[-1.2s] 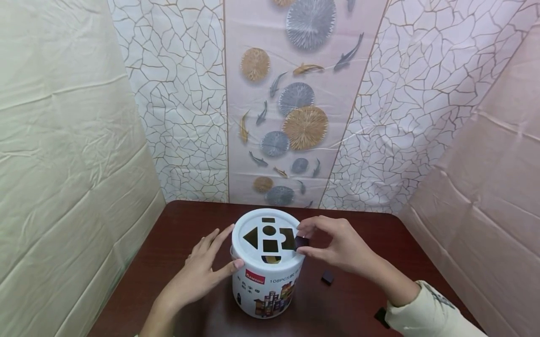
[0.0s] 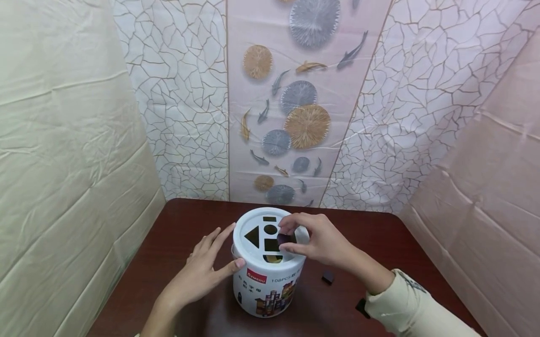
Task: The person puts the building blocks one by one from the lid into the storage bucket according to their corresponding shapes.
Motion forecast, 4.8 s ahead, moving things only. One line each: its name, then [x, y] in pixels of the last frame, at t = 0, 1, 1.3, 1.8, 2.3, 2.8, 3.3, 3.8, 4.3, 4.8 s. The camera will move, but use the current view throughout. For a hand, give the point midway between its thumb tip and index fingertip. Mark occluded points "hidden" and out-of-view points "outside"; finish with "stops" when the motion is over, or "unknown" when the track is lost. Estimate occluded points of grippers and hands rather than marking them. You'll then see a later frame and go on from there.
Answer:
dark purple square block: [284, 240] [272, 243] [270, 244] hidden hidden hidden hidden hidden hidden hidden
dark purple square block: [328, 277] [328, 277] [328, 277] [328, 277] [328, 277] [328, 277] [328, 277] [332, 277] [335, 269] [342, 245]
right hand: [286, 237] [272, 240] [272, 241] [301, 231] [331, 247] [331, 264] [332, 269] [333, 274] [337, 264] [344, 242]

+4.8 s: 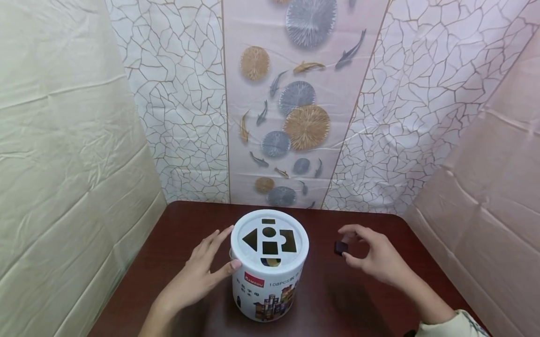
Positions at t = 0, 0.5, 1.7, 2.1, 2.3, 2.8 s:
dark purple square block: [340, 248] [317, 241] [283, 243] [274, 242] [268, 244] [266, 246]
right hand: [345, 244] [325, 237] [289, 238] [281, 238] [277, 240] [274, 242]

